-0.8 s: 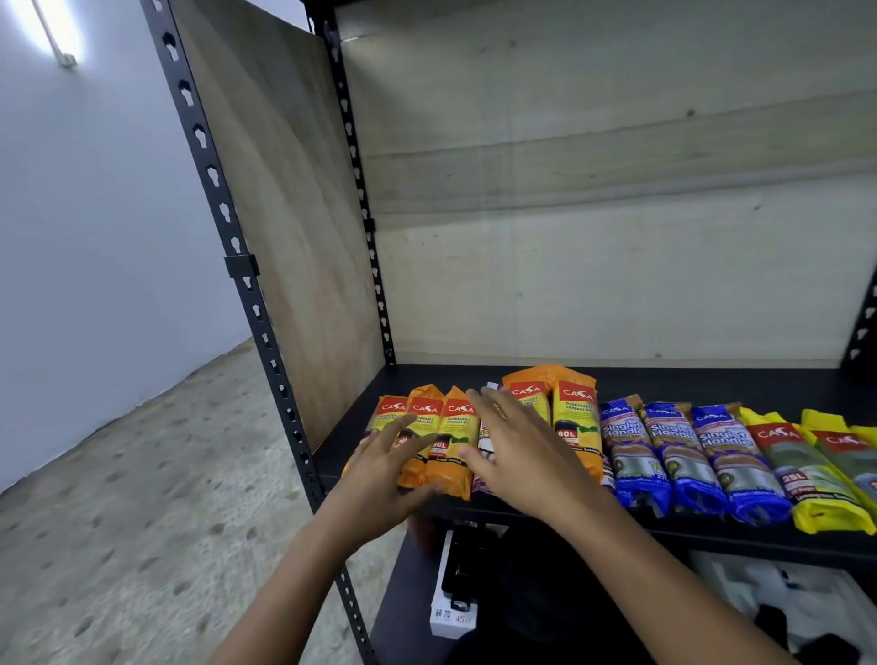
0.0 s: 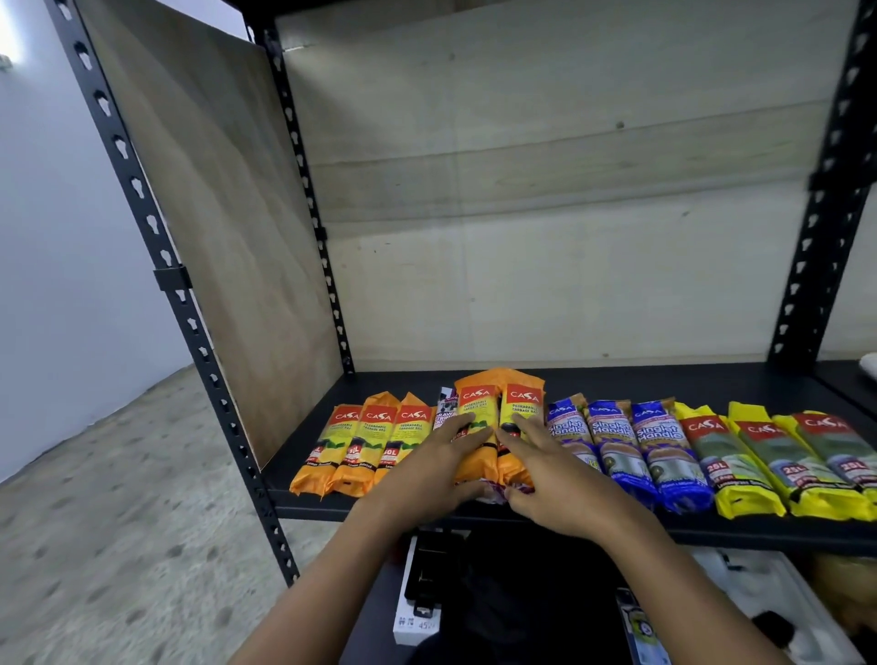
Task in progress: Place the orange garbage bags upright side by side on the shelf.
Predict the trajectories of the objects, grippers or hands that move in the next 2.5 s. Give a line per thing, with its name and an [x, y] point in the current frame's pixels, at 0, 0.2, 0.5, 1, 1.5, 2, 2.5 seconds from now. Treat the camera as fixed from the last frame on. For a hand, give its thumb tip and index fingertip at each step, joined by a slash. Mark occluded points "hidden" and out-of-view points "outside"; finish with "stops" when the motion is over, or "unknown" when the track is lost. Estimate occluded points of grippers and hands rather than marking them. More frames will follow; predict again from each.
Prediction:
pair of orange garbage bag packs: [499, 422] [496, 422] [471, 419] [368, 423] [358, 434] [362, 429] [366, 428]
left hand: [493, 483]/[491, 420] [485, 473]/[489, 421] [454, 459]/[457, 417] [350, 465]/[355, 430] [352, 490]/[355, 429] [340, 478]/[355, 432] [346, 444]/[350, 421]
right hand: [502, 485]/[496, 420] [503, 473]/[497, 420] [481, 458]/[473, 415] [373, 470]/[369, 427] [359, 490]/[361, 414] [348, 490]/[358, 417] [356, 446]/[370, 410]

